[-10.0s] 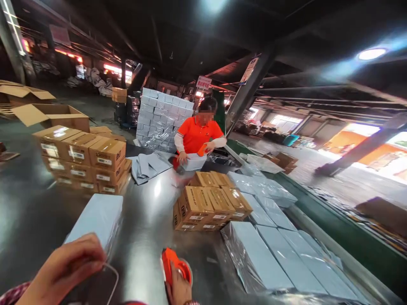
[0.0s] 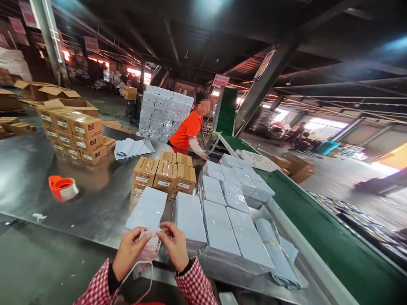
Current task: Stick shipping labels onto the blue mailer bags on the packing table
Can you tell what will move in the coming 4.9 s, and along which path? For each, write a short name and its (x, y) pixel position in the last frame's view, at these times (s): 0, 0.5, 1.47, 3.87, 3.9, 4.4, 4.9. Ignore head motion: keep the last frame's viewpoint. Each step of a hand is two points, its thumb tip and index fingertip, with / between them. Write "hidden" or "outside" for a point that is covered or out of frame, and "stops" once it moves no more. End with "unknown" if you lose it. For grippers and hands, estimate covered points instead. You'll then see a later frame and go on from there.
strip of shipping labels: (150, 245) (148, 236) (156, 249) (191, 261) (193, 262) (200, 263) (198, 270)
white shipping label: hidden hidden hidden hidden hidden (206, 224) (188, 215)
left hand: (150, 234)/(151, 238) (156, 226)/(158, 227) (151, 234)/(154, 238) unknown

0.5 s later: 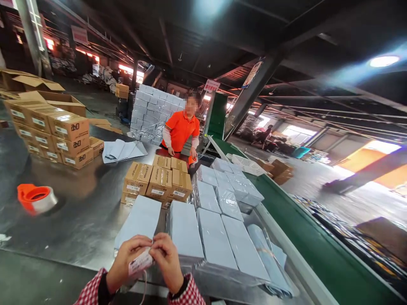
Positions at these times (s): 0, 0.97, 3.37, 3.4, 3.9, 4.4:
strip of shipping labels: (141, 263) (151, 276) (190, 285) (192, 288) (199, 288) (196, 290)
white shipping label: hidden hidden hidden hidden (204, 238) (183, 226)
left hand: (151, 249)/(153, 250) (144, 258)/(148, 262) unknown

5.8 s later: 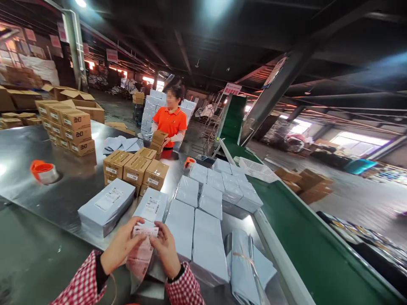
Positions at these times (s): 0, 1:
strip of shipping labels: (142, 250) (168, 280)
left hand: (145, 232)/(144, 225) (167, 259)/(168, 262)

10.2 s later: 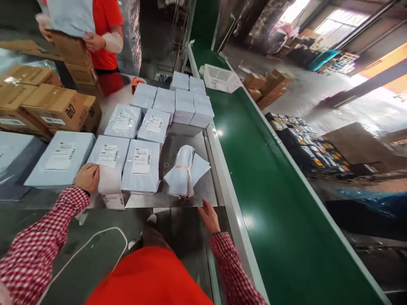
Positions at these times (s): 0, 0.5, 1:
strip of shipping labels: (111, 185) (95, 232) (133, 191)
left hand: (99, 168)/(102, 170) (60, 209)/(81, 197) (69, 184)/(67, 173)

